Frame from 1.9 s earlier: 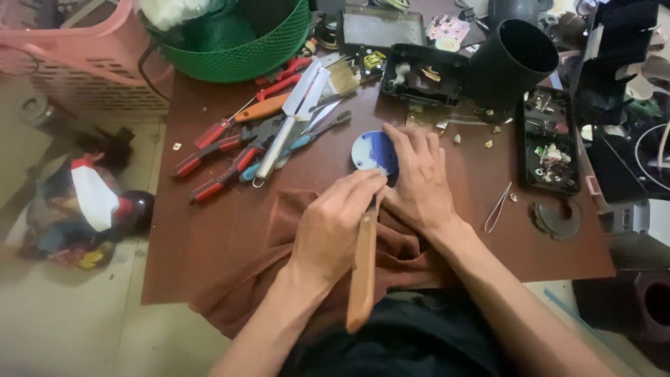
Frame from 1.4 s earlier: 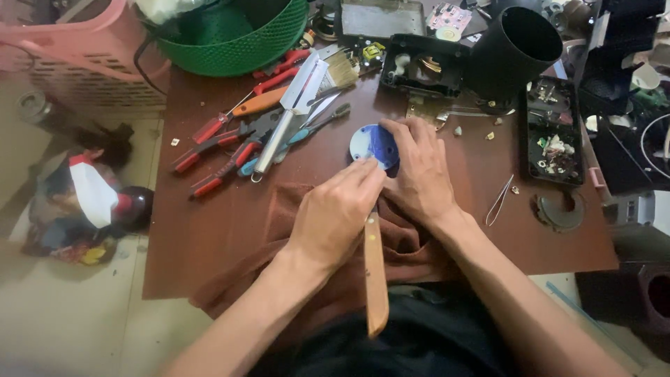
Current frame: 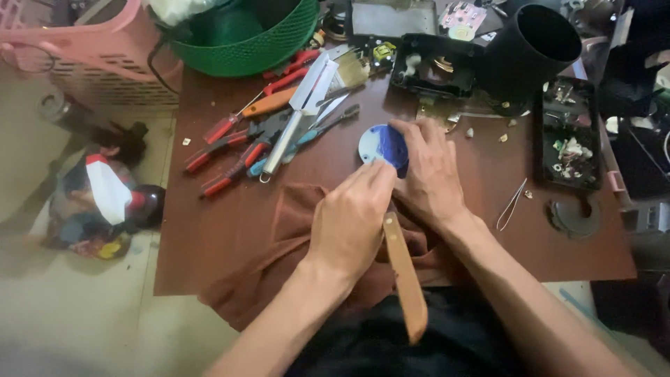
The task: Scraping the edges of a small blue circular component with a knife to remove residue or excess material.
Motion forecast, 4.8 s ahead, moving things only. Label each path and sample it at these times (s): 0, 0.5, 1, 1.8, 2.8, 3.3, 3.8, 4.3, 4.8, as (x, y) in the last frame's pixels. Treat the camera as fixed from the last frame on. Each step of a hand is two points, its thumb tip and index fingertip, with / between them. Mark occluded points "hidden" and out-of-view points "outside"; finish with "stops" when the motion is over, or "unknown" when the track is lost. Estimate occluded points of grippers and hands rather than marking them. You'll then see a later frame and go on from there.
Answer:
wooden-handled knife: (397, 246) (401, 242) (399, 246) (384, 239) (390, 234) (392, 231) (395, 233) (395, 235) (377, 244)
left hand: (375, 188)/(384, 189) (380, 184)/(389, 186) (382, 185)/(388, 184) (377, 181)/(380, 183) (381, 179)/(385, 180) (380, 177)/(386, 179) (381, 176)/(384, 179) (382, 173)/(382, 183) (349, 191)/(375, 182)

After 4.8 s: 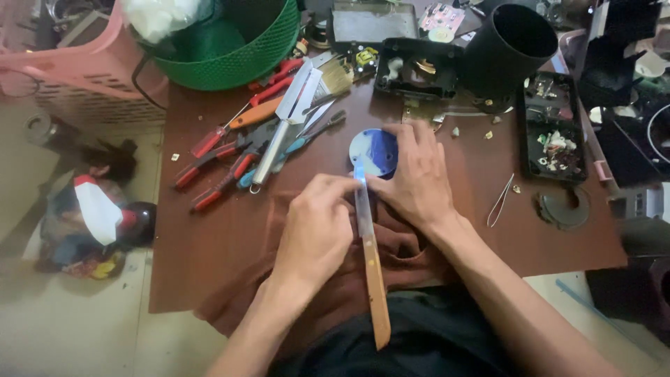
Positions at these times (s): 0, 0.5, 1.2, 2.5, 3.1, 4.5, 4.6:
wooden-handled knife: (370, 247) (322, 239) (317, 248) (304, 248) (271, 183) (264, 157) (266, 156)
left hand: (338, 197)/(363, 186) (346, 179)/(352, 179) (352, 188)/(358, 209) (347, 184)/(348, 185) (344, 160)/(340, 161) (344, 132)/(336, 142) (345, 132)/(339, 143)
right hand: (364, 180)/(386, 130) (363, 182)/(379, 131) (363, 186)/(374, 137) (364, 184)/(376, 120) (363, 182)/(389, 125) (357, 172)/(377, 114) (349, 174)/(372, 116)

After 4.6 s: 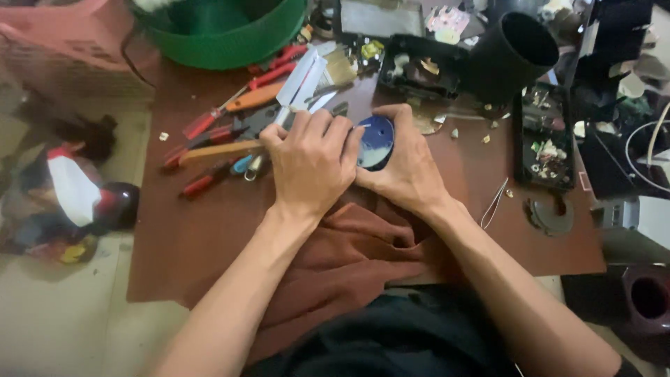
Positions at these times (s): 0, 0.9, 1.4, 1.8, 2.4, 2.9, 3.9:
left hand: (352, 125)/(344, 136) (356, 133)/(344, 143) (358, 140)/(344, 149) (359, 136)/(348, 143) stops
right hand: (351, 168)/(377, 111) (349, 151)/(378, 117) stops

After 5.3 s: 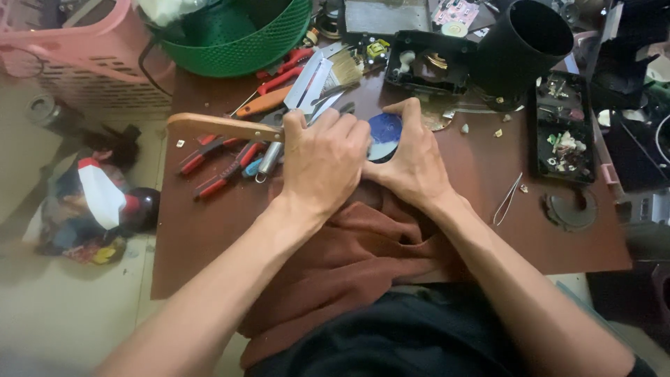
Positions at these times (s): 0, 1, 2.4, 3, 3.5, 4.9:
left hand: (372, 141)/(356, 140) (366, 137)/(357, 140) (356, 138)/(357, 136) (358, 136)/(362, 136) stops

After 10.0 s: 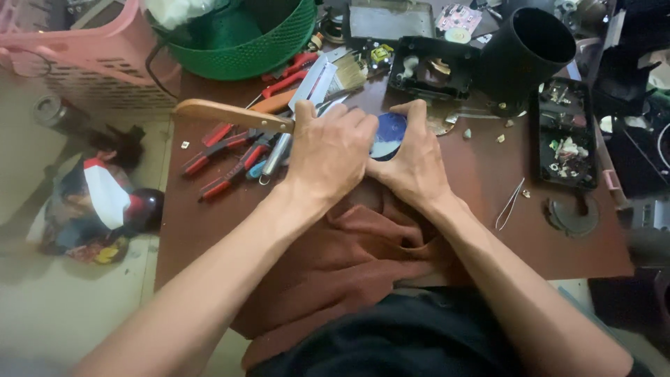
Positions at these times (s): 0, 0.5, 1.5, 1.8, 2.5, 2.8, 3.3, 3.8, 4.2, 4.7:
wooden-handled knife: (277, 124) (280, 126) (265, 190) (274, 212) (290, 204) stops
small blue circular component: (386, 136) (387, 136) (383, 148) stops
blue and gray toothbrush: hidden hidden (305, 142) (305, 142) (305, 142) (305, 142) (305, 142) (301, 151) (327, 125) (174, 108)
left hand: (370, 136)/(366, 134) (362, 137)/(369, 137) (350, 165)/(342, 168) (350, 183)/(342, 185) (330, 170)/(328, 171) (140, 165)/(131, 154) (124, 234)/(105, 212) (155, 188)/(112, 183) (145, 186)/(115, 179) (145, 183)/(133, 186)
right hand: (355, 157)/(395, 111) (357, 154)/(394, 111) (365, 178)/(401, 129) (378, 180)/(380, 149) (397, 156)/(408, 160) (329, 174)/(332, 171) (295, 141)/(295, 131) (293, 141)/(317, 145) (305, 125)/(316, 101) (179, 139)/(174, 125)

